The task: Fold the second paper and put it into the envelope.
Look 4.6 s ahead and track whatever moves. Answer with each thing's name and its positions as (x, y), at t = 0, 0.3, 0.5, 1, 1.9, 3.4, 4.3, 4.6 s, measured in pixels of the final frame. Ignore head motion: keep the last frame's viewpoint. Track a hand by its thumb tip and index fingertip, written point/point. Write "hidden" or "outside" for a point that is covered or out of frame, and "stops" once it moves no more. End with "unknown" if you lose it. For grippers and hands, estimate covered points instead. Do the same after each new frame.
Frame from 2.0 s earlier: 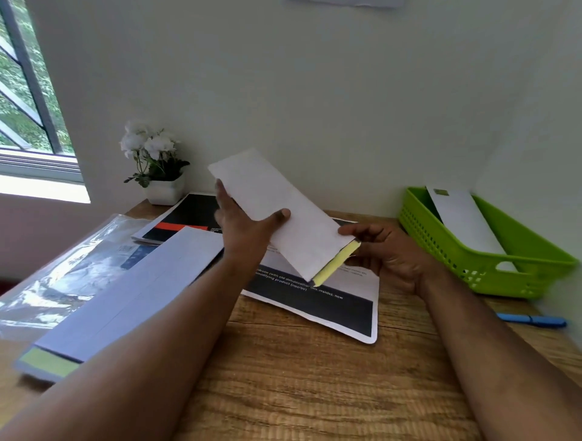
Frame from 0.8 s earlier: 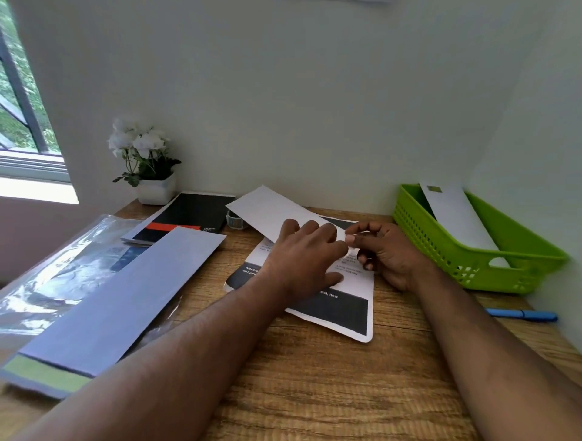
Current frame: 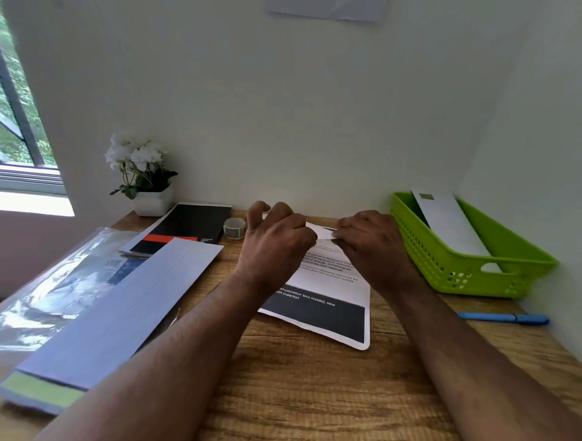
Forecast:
white envelope: (318, 232) (278, 221) (301, 227) (316, 196) (317, 239) (296, 267) stops
roll of stamps: (235, 228) (235, 228) hidden hidden hidden (307, 218) (314, 236) (315, 233)
left hand: (303, 246)/(304, 244) (301, 252)/(307, 251) (281, 227)/(283, 231) (263, 178)/(259, 178) (251, 221)/(251, 236) (306, 219)/(304, 223) (318, 250)/(323, 232) (316, 253)/(315, 227)
right hand: (338, 240)/(337, 234) (329, 241)/(329, 240) (353, 232)/(352, 236) (357, 214)/(374, 198) (367, 236)/(382, 214) (319, 238)/(323, 211) (322, 236)/(321, 222) (323, 235)/(322, 229)

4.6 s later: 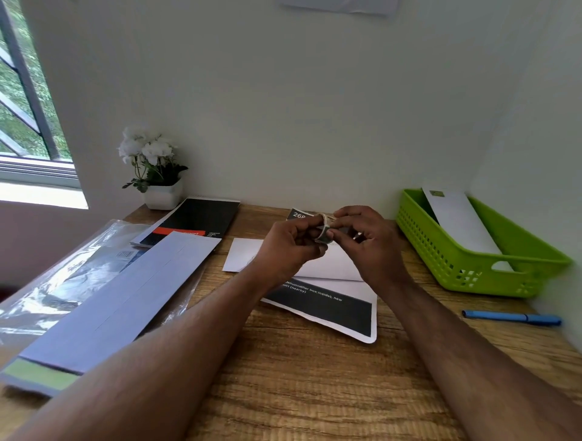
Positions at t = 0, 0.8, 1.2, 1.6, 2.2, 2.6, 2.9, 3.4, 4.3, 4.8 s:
roll of stamps: (323, 228) (277, 222) (267, 224) (258, 226) stops
postage stamp: hidden (326, 237) (341, 234) (348, 227) (335, 243) (366, 237) (363, 244) (359, 246) (357, 252) (356, 254)
left hand: (323, 248)/(323, 222) (274, 220)/(279, 221) (266, 231)/(278, 227) (344, 236)/(336, 231) (327, 235)/(329, 241) (334, 260)/(332, 234) (340, 263)/(338, 253) (351, 251)/(350, 234) (351, 253)/(352, 244) (351, 251)/(352, 245)
right hand: (331, 231)/(329, 224) (330, 234)/(335, 222) (339, 233)/(337, 223) (347, 225)/(354, 221) (342, 243)/(341, 245) (371, 241)/(375, 244) (365, 248)/(368, 249) (363, 250)/(368, 247) (360, 254)/(368, 251) (358, 252)/(373, 258)

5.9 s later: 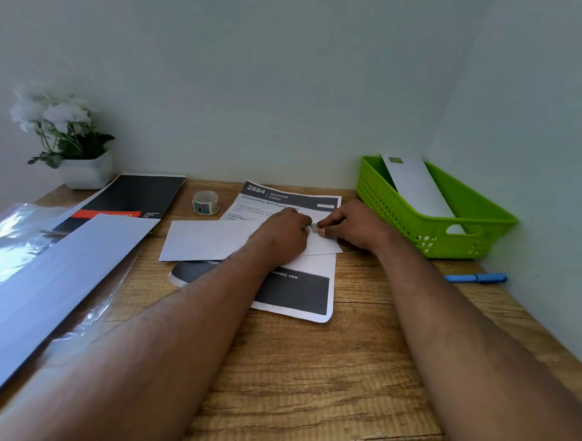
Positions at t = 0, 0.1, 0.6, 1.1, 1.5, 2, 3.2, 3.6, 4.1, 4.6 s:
white envelope: (246, 238) (246, 238) (246, 238) (246, 238) (246, 238) (244, 239) (256, 146) (284, 114) (434, 85) (438, 161)
postage stamp: (314, 227) (316, 228) (318, 230) (315, 227) (315, 227) (316, 227) (275, 49) (297, 19) outside (411, 104)
left hand: (304, 223)/(310, 215) (305, 224)/(310, 212) (306, 226)/(316, 223) (304, 227)/(311, 206) (304, 227)/(308, 211) (305, 223)/(309, 205) (240, 82)/(237, 82) (257, 80)/(256, 65) (385, 144)/(374, 91) (438, 150)/(438, 159)
right hand: (318, 233)/(316, 225) (320, 227)/(320, 219) (314, 230)/(318, 220) (318, 217)/(319, 221) (313, 223)/(316, 205) (327, 223)/(328, 207) (286, 192)/(277, 187) (309, 181)/(306, 175) (456, 130)/(455, 125) (467, 178)/(458, 179)

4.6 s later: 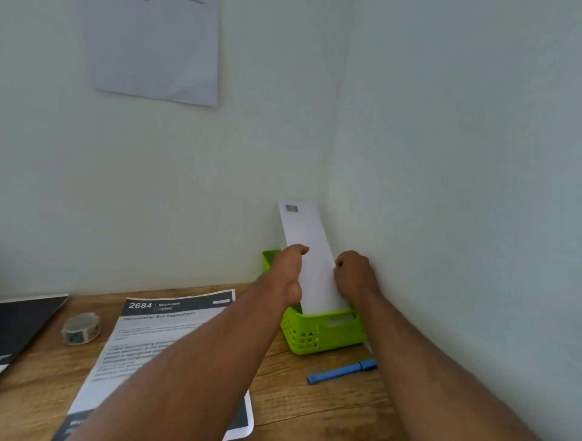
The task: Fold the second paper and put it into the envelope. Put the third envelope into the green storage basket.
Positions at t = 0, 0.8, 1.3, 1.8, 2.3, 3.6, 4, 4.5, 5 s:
white envelope: (311, 259) (312, 281) stops
printed sheet of paper: (159, 355) (159, 355) (147, 398) (137, 394) (158, 389) (147, 409) (157, 397) (141, 406) (145, 364)
postage stamp: (292, 208) (295, 250) stops
left hand: (309, 250)/(315, 255) (279, 255)/(272, 244) (162, 359)/(161, 358) (130, 343)/(118, 315) (102, 347)/(122, 308) (145, 359)/(153, 329) (122, 355)/(124, 330) (112, 340)/(140, 310) (113, 356)/(133, 348)
right hand: (343, 268)/(338, 268) (310, 278)/(313, 270) (174, 335)/(173, 337) (168, 337)/(171, 331) (189, 335)/(211, 277) (152, 359)/(157, 337) (199, 336)/(203, 319) (177, 360)/(183, 310) (199, 338)/(182, 334)

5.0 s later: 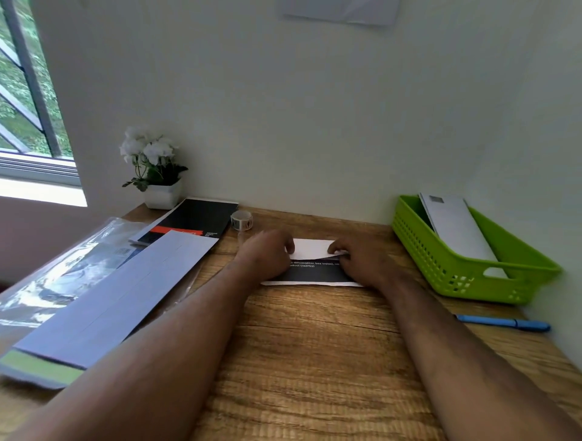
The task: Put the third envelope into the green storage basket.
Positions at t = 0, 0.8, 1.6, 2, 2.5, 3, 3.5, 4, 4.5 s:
printed sheet of paper: (313, 261) (312, 262) (310, 271) (311, 246) (306, 251) (306, 252) (297, 253) (298, 253) (304, 254)
white envelope: (121, 296) (121, 296) (121, 296) (121, 296) (121, 296) (121, 296) (121, 296) (102, 304) (206, 242)
left hand: (282, 251)/(293, 250) (292, 251)/(289, 235) (273, 238)/(285, 223) (273, 240)/(283, 244) (299, 251)/(296, 236) (295, 250)/(294, 234) (277, 254)/(274, 240) (233, 254)/(203, 234) (201, 152)/(220, 167)
right hand: (343, 256)/(328, 250) (330, 250)/(334, 237) (335, 252)/(336, 246) (340, 249)/(336, 247) (318, 241)/(315, 237) (325, 251)/(325, 234) (309, 252)/(316, 234) (305, 251)/(314, 233) (268, 247)/(270, 205)

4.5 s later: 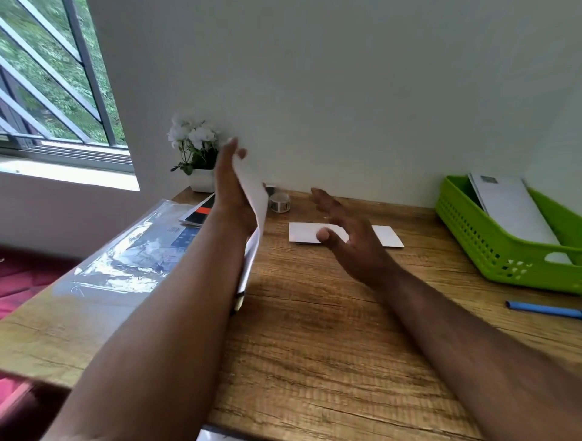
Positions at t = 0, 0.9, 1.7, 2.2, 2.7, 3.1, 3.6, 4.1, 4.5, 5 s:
printed sheet of paper: (344, 234) (344, 234) (344, 234) (344, 234) (344, 234) (344, 234) (340, 227) (343, 229) (344, 211) (333, 225)
white envelope: (255, 218) (279, 192) (304, 173) (292, 185) (284, 191) (282, 188) (263, 196) (257, 196) (251, 193) (225, 190)
left hand: (245, 133)/(262, 148) (285, 152)/(252, 172) (298, 154)/(279, 173) (284, 161)/(317, 180) (267, 156)/(282, 174) (260, 157)/(284, 169) (233, 166)/(256, 176) (226, 166)/(250, 175) (220, 165)/(245, 175) (196, 167)/(222, 174)
right hand: (311, 224)/(312, 185) (314, 228)/(293, 213) (344, 217)/(338, 203) (330, 222)/(335, 189) (336, 207)/(344, 206) (310, 229)/(312, 235) (332, 232)/(340, 210) (333, 238)/(351, 228) (331, 230)/(359, 203) (335, 225)/(329, 219)

